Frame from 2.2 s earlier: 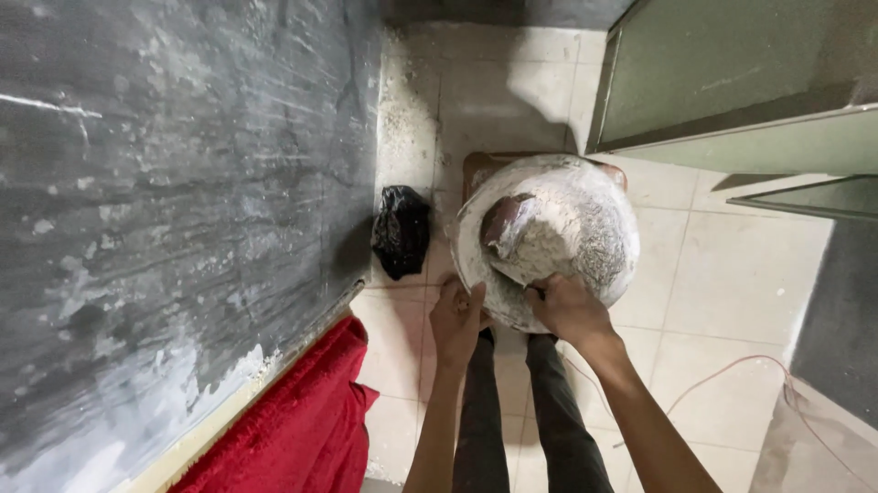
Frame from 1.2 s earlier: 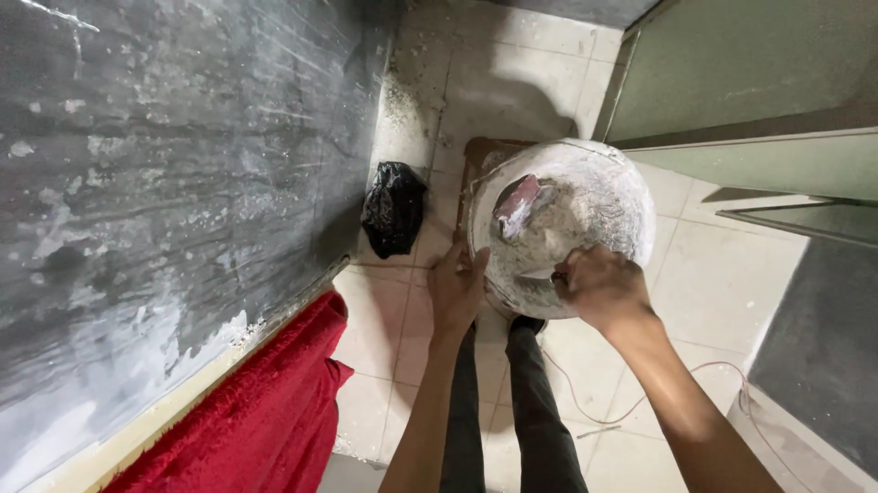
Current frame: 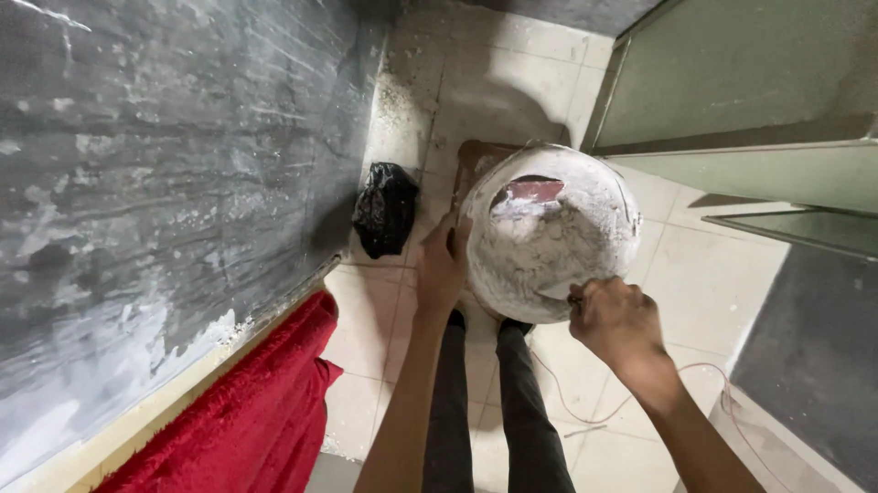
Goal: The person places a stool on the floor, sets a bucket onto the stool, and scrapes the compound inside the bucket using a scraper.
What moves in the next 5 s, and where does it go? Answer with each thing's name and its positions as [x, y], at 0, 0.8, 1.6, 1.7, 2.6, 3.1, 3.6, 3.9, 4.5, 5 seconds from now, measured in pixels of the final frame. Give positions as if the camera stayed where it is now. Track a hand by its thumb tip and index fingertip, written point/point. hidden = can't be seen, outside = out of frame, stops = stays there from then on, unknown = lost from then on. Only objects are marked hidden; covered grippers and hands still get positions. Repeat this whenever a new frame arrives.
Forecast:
metal scraper with black and yellow handle: [567, 300] [560, 303] [573, 303] [579, 300] [553, 289] [544, 291] [531, 294] [523, 300] [512, 292] [508, 280]
left hand: [470, 225]/[462, 218] [473, 255]/[466, 252] [471, 246]/[461, 239] [466, 230]/[457, 222] [472, 233]/[463, 227] [470, 229]/[461, 222] [469, 232]/[461, 230] [469, 231]/[459, 233] [471, 234]/[462, 233] [468, 235]/[465, 238]
right hand: [578, 298]/[586, 299] [568, 300]/[575, 300] [582, 310]/[584, 308] [585, 312]/[586, 306] [562, 286]/[563, 291] [548, 293]/[551, 290] [534, 300]/[539, 299] [526, 304]/[533, 302] [517, 297]/[519, 297] [514, 284]/[514, 292]

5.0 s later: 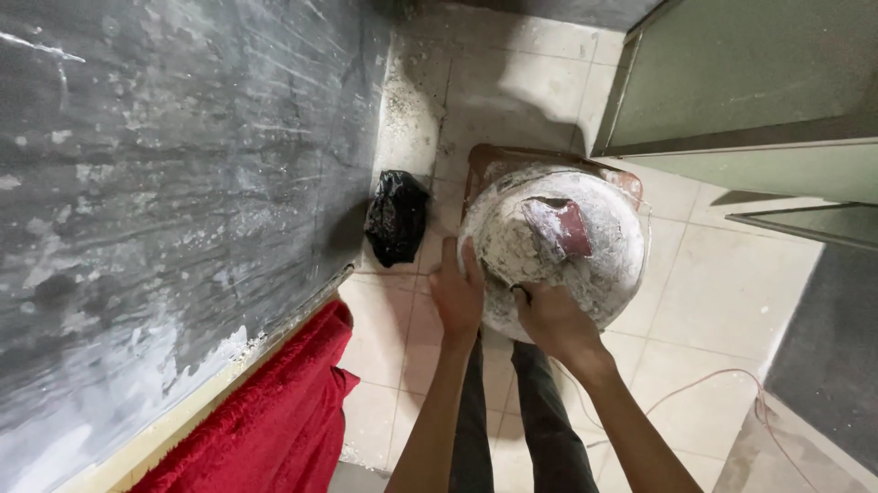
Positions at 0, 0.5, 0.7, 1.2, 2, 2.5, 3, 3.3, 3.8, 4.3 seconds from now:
metal scraper with black and yellow handle: [512, 286] [512, 280] [509, 269] [506, 268] [572, 293] [632, 286] [648, 281] [630, 274] [613, 315] [572, 314]
flat dark red plastic spreader: [564, 229] [564, 229] [564, 229] [564, 229] [564, 229] [566, 230] [517, 222] stops
left hand: [468, 241]/[465, 243] [465, 244]/[461, 244] [469, 245]/[465, 246] [468, 246]/[464, 249] [491, 247]/[481, 236] [583, 253]/[561, 235] [504, 243]/[500, 217] [473, 300]/[444, 279] [455, 264]/[449, 263] [459, 258]/[462, 270]
right hand: [518, 290]/[519, 298] [524, 280]/[523, 307] [521, 265]/[520, 283] [518, 264]/[512, 269] [589, 315]/[580, 305] [646, 324]/[659, 290] [661, 326]/[672, 281] [643, 311]/[658, 274] [627, 349]/[645, 343] [575, 320]/[592, 321]

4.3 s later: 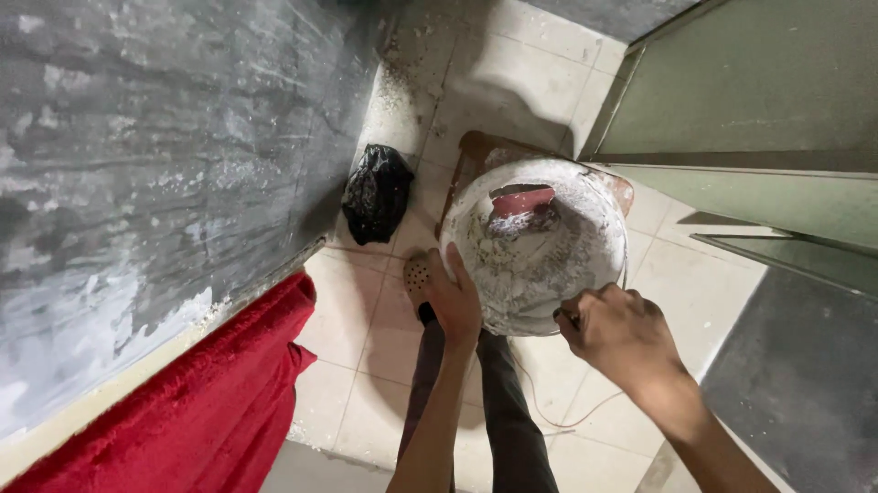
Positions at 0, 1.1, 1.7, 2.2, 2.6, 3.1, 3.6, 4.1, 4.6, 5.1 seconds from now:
white compound-coated bucket: [534, 248] [542, 253] [538, 251] [540, 252] [540, 254] [543, 247] [545, 250] [541, 264] stops
metal scraper with black and yellow handle: [562, 315] [548, 303] [536, 300] [530, 304] [520, 293] [518, 288] [542, 303] [556, 306] [555, 305] [592, 308]
left hand: [454, 247]/[454, 260] [462, 246]/[458, 252] [459, 244]/[455, 253] [461, 246]/[451, 253] [463, 253]/[452, 260] [463, 247]/[454, 259] [466, 245]/[454, 247] [465, 247]/[445, 228] [471, 227]/[451, 218] [466, 242]/[445, 224]
right hand: [565, 320]/[581, 324] [562, 303]/[568, 311] [548, 303]/[551, 306] [534, 303]/[549, 307] [523, 304]/[535, 307] [519, 297]/[526, 298] [546, 302]/[558, 303] [568, 300]/[567, 304] [570, 318]/[568, 311] [605, 312]/[606, 314]

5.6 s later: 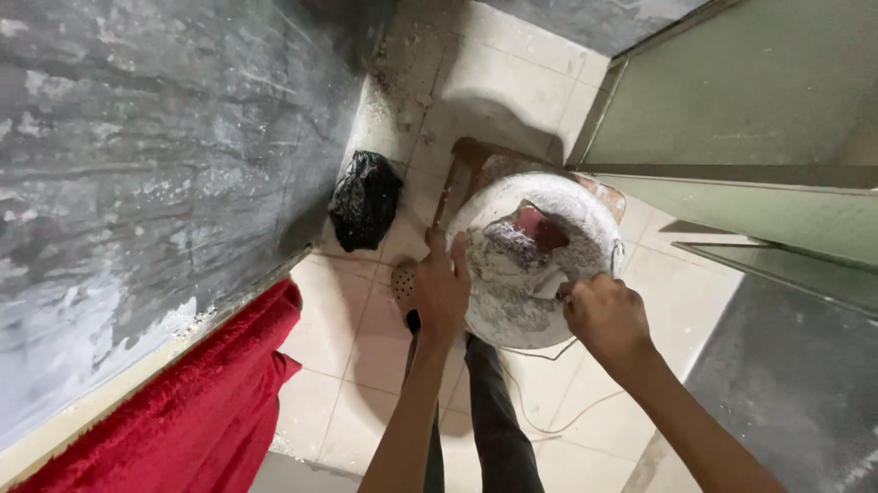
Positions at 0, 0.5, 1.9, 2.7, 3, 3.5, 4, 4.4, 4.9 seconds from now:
metal scraper with black and yellow handle: [561, 292] [544, 292] [599, 327] [594, 335] [602, 337] [606, 329] [607, 341] [591, 332] [576, 300]
flat dark red plastic spreader: [535, 230] [535, 230] [481, 247] [462, 180] [479, 179] stops
left hand: [461, 236]/[444, 229] [464, 237]/[449, 234] [475, 249]/[478, 235] [457, 174]/[458, 164] [472, 178]/[468, 154] [434, 228]/[442, 230] [492, 207]/[483, 198] [497, 188]/[482, 172] [465, 234]/[447, 223]
right hand: [575, 300]/[572, 295] [555, 299]/[563, 304] [613, 359]/[605, 322] [604, 365]/[600, 329] [614, 368]/[610, 337] [616, 361]/[615, 327] [616, 371]/[616, 334] [602, 360]/[604, 320] [582, 316]/[586, 315]

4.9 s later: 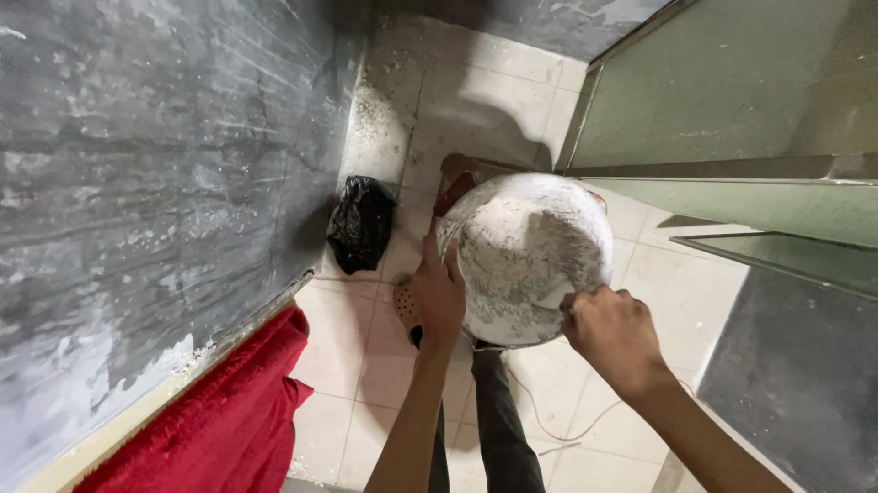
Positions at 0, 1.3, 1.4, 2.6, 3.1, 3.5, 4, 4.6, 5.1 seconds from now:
metal scraper with black and yellow handle: [565, 303] [532, 301] [533, 301] [510, 307] [504, 305] [547, 332] [584, 315] [592, 297] [585, 304]
left hand: [452, 247]/[434, 237] [463, 239]/[444, 228] [464, 240]/[446, 228] [461, 244]/[446, 236] [462, 243]/[447, 239] [453, 244]/[436, 231] [457, 237]/[438, 218] [458, 235]/[435, 213] [459, 240]/[441, 222]
right hand: [571, 318]/[576, 317] [543, 310]/[548, 312] [543, 305]/[547, 309] [511, 316]/[519, 324] [508, 310]/[513, 314] [558, 341]/[561, 332] [588, 314]/[604, 315] [596, 299]/[603, 300] [587, 304]/[589, 300]

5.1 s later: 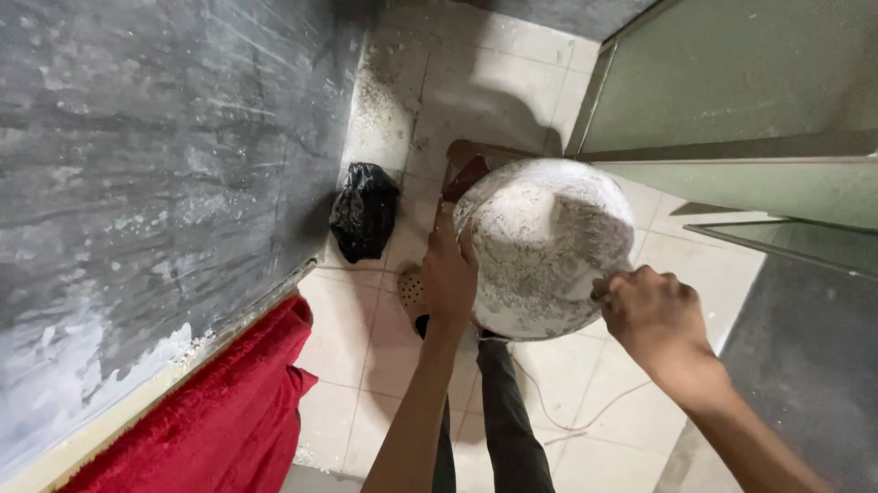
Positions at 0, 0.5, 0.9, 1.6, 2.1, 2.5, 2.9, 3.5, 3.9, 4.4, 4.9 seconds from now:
metal scraper with black and yellow handle: [597, 292] [606, 323] [629, 309] [582, 305] [569, 283] [576, 267] [592, 272] [634, 286] [616, 251] [595, 235] [588, 233]
left hand: [464, 225]/[445, 207] [489, 197]/[470, 173] [484, 277]/[439, 243] [467, 245]/[442, 224] [470, 246]/[452, 226] [470, 250]/[451, 227] [471, 248]/[451, 227] [472, 238]/[449, 214] [473, 234]/[454, 217] stops
right hand: [599, 292]/[600, 287] [624, 345]/[620, 318] [648, 337]/[649, 306] [586, 310]/[597, 314] [579, 289]/[584, 294] [588, 284]/[586, 283] [600, 290]/[597, 275] [627, 295]/[637, 275] [622, 280]/[624, 249] [596, 267]/[609, 242] [589, 268]/[602, 244]

